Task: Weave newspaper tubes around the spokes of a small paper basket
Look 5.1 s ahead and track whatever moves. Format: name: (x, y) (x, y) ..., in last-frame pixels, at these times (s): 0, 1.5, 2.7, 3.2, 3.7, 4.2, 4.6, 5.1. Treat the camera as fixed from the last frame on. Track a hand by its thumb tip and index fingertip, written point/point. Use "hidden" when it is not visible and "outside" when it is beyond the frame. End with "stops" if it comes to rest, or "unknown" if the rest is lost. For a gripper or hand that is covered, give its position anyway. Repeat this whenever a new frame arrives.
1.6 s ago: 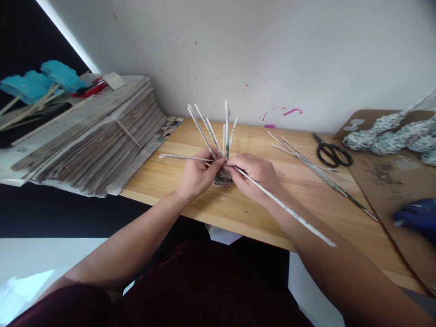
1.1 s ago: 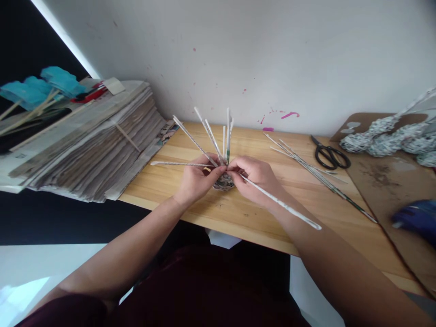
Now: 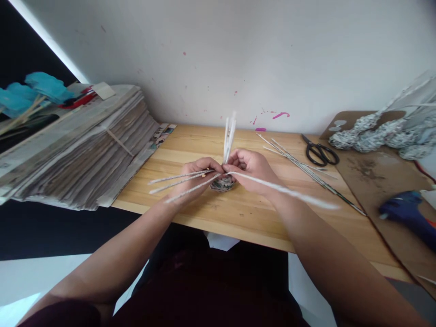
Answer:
right hand: (224, 168)/(228, 167) (220, 184)/(230, 167) (226, 165)/(221, 162) (219, 171)/(220, 165) (220, 155)/(228, 160) (222, 178)/(225, 175) (224, 174)/(225, 180) (226, 170)/(225, 175)

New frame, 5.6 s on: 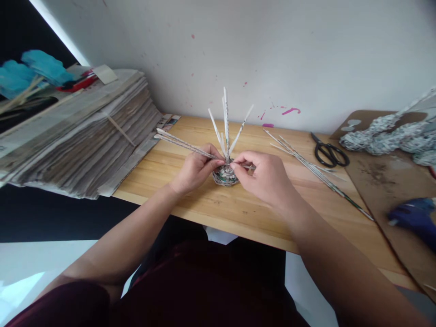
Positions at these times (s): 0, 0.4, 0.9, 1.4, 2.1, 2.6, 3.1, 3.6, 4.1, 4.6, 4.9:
left hand: (225, 160)/(220, 164) (227, 161)/(222, 163) (236, 168)/(226, 155) (232, 166)/(227, 166) (227, 166)/(223, 167) (228, 167)/(224, 169) (227, 165)/(229, 165) (229, 162)/(225, 163) (227, 160)/(214, 161) (225, 164)/(223, 149) (224, 163)/(224, 156)
right hand: (234, 165)/(234, 171) (233, 166)/(234, 172) (236, 168)/(234, 172) (237, 168)/(231, 166) (233, 164)/(231, 168) (229, 162)/(226, 161) (229, 153)/(231, 156) (230, 156)/(234, 161) (228, 159)/(227, 159) stops

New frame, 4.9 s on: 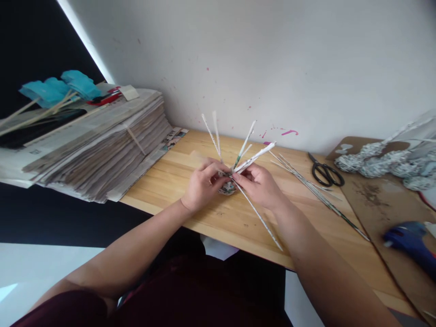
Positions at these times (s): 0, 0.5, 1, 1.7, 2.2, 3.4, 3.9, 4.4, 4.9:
left hand: (229, 176)/(229, 170) (228, 177)/(230, 177) (229, 177)/(229, 175) (229, 173)/(226, 175) (229, 171)/(225, 178) (228, 175)/(226, 179) (229, 174)/(229, 182) (236, 177)/(233, 179) (232, 174)/(232, 177)

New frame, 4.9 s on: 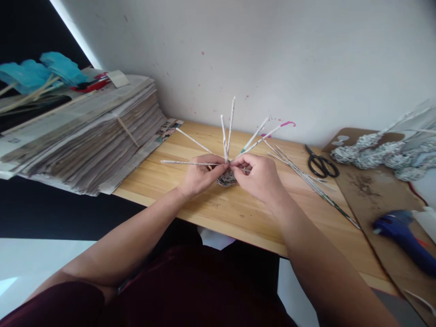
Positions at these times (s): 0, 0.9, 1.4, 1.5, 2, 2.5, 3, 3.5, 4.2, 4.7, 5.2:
right hand: (235, 168)/(231, 169) (233, 164)/(230, 163) (235, 165)/(226, 165) (238, 166)/(224, 164) (234, 167)/(233, 168) (233, 161)/(240, 161) (235, 173)/(232, 168) (234, 168)/(236, 170) (231, 165)/(236, 172) (229, 167)/(234, 172) (235, 173)/(223, 174)

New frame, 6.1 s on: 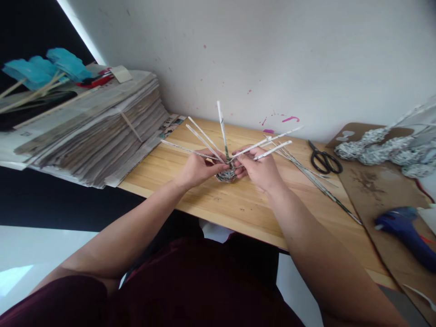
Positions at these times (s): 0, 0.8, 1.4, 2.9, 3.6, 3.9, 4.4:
left hand: (231, 167)/(225, 163) (226, 162)/(223, 162) (231, 170)/(228, 169) (223, 160)/(222, 162) (225, 164)/(229, 165) (228, 166)/(234, 164) (231, 165)/(227, 164)
right hand: (233, 152)/(234, 154) (230, 155)/(241, 163) (228, 149)/(237, 157) (235, 170)/(236, 179) (230, 163)/(232, 162) (234, 166)/(227, 157) (234, 167)/(229, 158)

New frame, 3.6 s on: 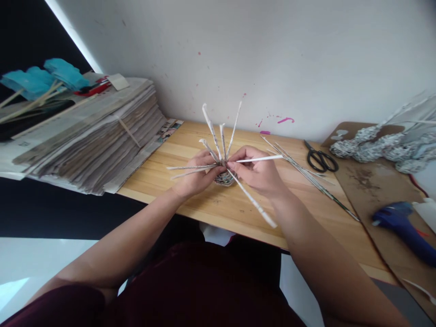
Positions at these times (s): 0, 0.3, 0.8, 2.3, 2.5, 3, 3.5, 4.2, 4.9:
left hand: (223, 167)/(227, 167) (226, 168)/(231, 166) (229, 167)/(225, 166) (225, 161)/(217, 160) (224, 163)/(221, 160) (223, 164)/(223, 164) (226, 165)/(225, 164) (223, 163)/(219, 163) (221, 161)/(216, 161)
right hand: (227, 165)/(230, 164) (231, 168)/(225, 159) (232, 169)/(226, 160) (233, 169)/(228, 173) (230, 169)/(226, 173) (231, 168)/(227, 169) (228, 169)/(223, 169) (230, 165)/(220, 171) (227, 167)/(219, 172)

